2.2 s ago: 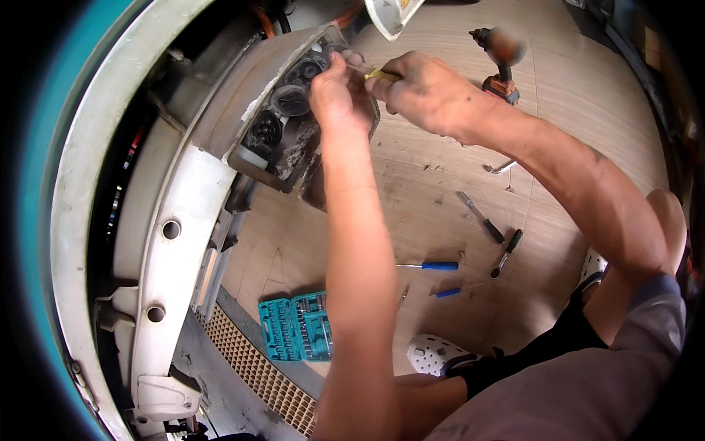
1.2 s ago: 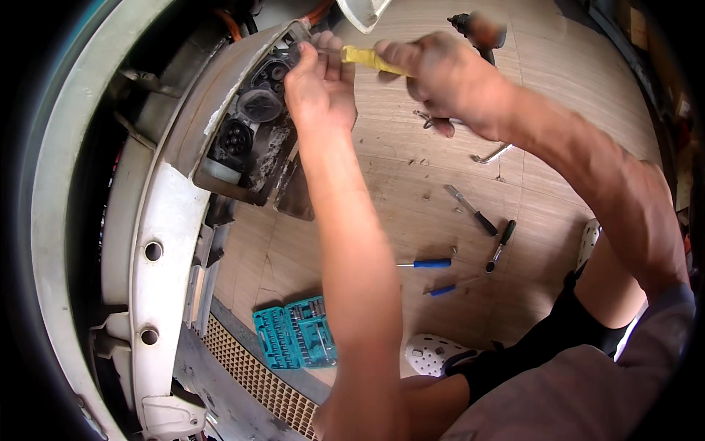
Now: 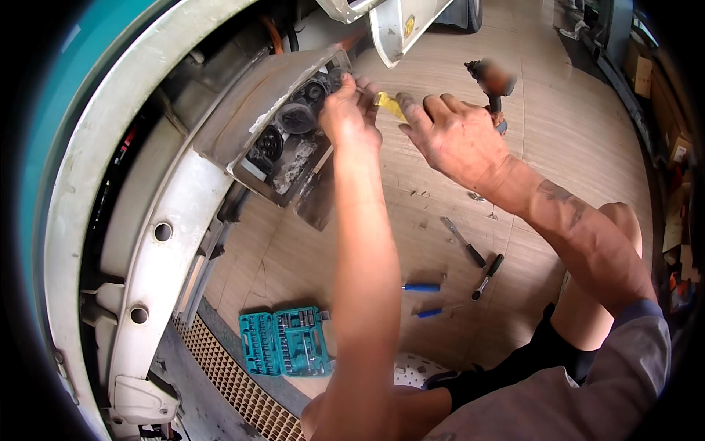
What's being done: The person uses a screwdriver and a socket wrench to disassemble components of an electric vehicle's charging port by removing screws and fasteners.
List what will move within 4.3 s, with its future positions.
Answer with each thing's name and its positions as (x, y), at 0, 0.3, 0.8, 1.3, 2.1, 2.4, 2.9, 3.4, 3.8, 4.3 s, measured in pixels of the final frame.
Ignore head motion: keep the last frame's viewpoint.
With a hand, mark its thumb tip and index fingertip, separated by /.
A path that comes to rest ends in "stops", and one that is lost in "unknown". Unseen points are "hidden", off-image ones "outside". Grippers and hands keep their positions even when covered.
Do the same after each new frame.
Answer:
yellow-handled screwdriver: (382, 100) (380, 99) (376, 99) (380, 105) (402, 124) (496, 191) (476, 232) (445, 254) (460, 248) (423, 280)
small metal screw with washer: hidden hidden hidden hidden hidden hidden hidden hidden (368, 280) (368, 230)
left hand: (344, 72)/(354, 72) (342, 73)/(352, 73) (338, 73)/(349, 74) (343, 79)/(354, 80) (350, 98)/(361, 111) (396, 220)/(391, 210) (368, 287)/(364, 282) (372, 288)/(370, 281) (370, 274)/(367, 271) (359, 229)/(367, 226)
right hand: (402, 114)/(412, 119) (398, 118)/(412, 110) (399, 100)/(395, 121) (392, 121)/(403, 114) (427, 142)/(436, 143) (498, 202)/(489, 203) (475, 239)/(473, 239) (448, 264)/(448, 262) (459, 259)/(459, 260) (429, 297)/(430, 287)

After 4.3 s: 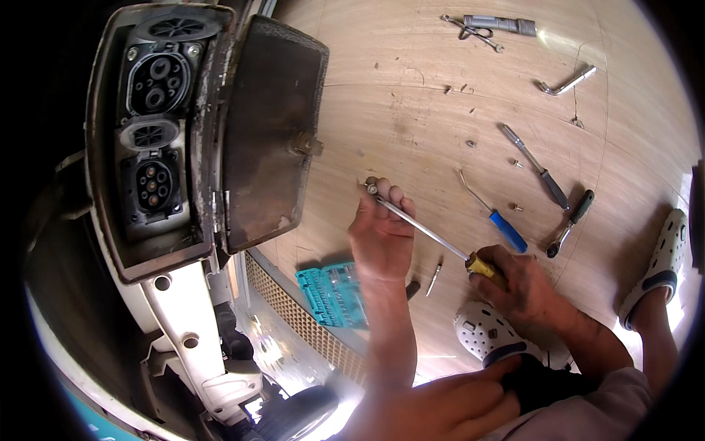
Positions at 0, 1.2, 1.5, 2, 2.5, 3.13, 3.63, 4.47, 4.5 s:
yellow-handled screwdriver: (467, 259) (472, 246) (439, 242) (335, 127) (315, 196) (297, 174) (281, 171) (274, 145) (274, 148)
small metal screw with washer: (372, 189) (341, 187) (270, 185) (166, 84) (173, 157) hidden hidden hidden hidden
left hand: (358, 192)/(369, 183) (337, 190)/(353, 179) (262, 194)/(280, 175) (153, 96)/(176, 76) (161, 172)/(175, 154) (184, 121)/(199, 114) (186, 120)/(205, 117) (202, 111)/(220, 115) (202, 109)/(219, 114)
right hand: (478, 279)/(481, 258) (490, 265)/(488, 248) (474, 264)/(469, 248) (388, 153)/(375, 132) (358, 225)/(354, 213) (321, 215)/(327, 197) (285, 210)/(310, 199) (282, 178)/(308, 171) (281, 184)/(308, 176)

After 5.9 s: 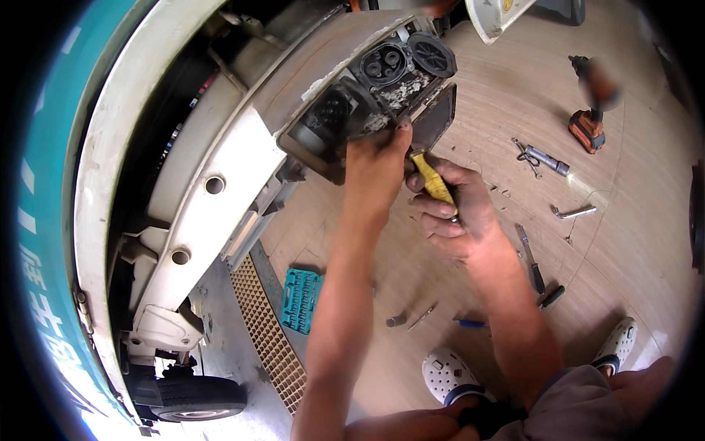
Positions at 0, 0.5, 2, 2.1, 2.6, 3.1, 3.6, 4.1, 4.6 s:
yellow-handled screwdriver: (421, 163) (402, 165) (439, 152) (439, 153) (443, 154) (449, 150) (443, 154) (431, 158) (427, 160)
left hand: (404, 125)/(405, 139) (404, 124)/(410, 128) (419, 128)/(428, 125) (423, 129)/(430, 126) (425, 128)/(433, 121) (429, 131)/(445, 124) (425, 131)/(446, 125) (415, 131)/(433, 126) (408, 132)/(430, 125)
right hand: (433, 162)/(413, 168) (431, 211)/(445, 179) (467, 164)/(445, 171) (472, 162)/(448, 173) (458, 169)/(448, 176) (463, 161)/(452, 175) (441, 175)/(452, 156) (441, 179)/(442, 142) (433, 158)/(418, 175)

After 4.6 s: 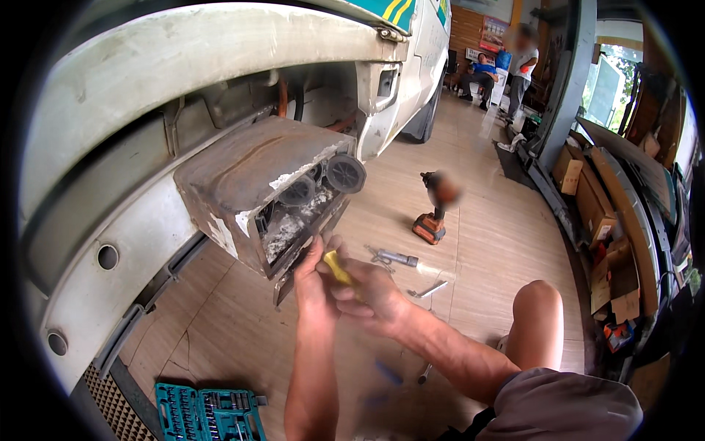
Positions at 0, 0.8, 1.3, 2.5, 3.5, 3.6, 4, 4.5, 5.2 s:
yellow-handled screwdriver: (332, 260) (334, 261) (336, 264) (310, 263) (299, 262) (309, 270) (326, 263) (325, 263) (337, 265)
black-handled ratchet wrench: (426, 370) (426, 370) (426, 370) (426, 370) (420, 367) (426, 368) (412, 349) (403, 325) (422, 401)
left hand: (316, 236)/(327, 232) (317, 237)/(329, 232) (317, 235)/(327, 233) (296, 229)/(310, 227) (287, 223)/(303, 223) (291, 230)/(307, 230) (304, 226)/(318, 228) (305, 226)/(318, 228) (313, 228)/(326, 229)
right hand: (343, 257)/(326, 273) (343, 257)/(328, 272) (335, 271)/(342, 246) (410, 311)/(404, 313) (430, 380)/(419, 373) (437, 387)/(424, 381) (411, 357)/(410, 353) (386, 341)/(382, 329) (394, 401)/(387, 392)

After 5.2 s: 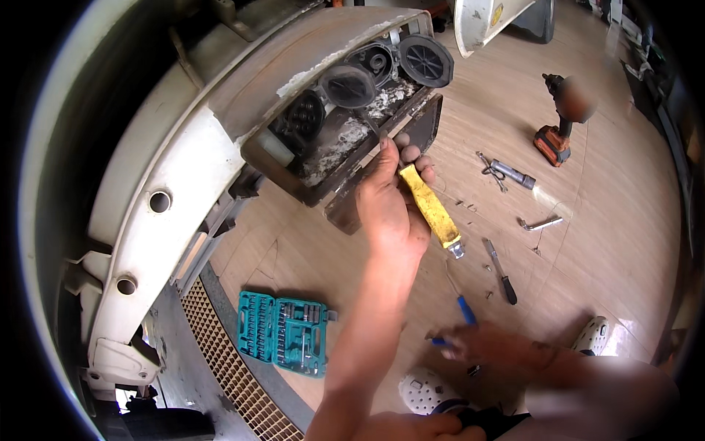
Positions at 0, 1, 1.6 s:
yellow-handled screwdriver: (416, 185) (469, 279) (435, 291)
left hand: (381, 135)/(405, 134) (434, 216)/(436, 220) (274, 226)/(194, 217)
right hand: (457, 353)/(455, 339) (473, 298)/(472, 295) (442, 296)/(448, 291)

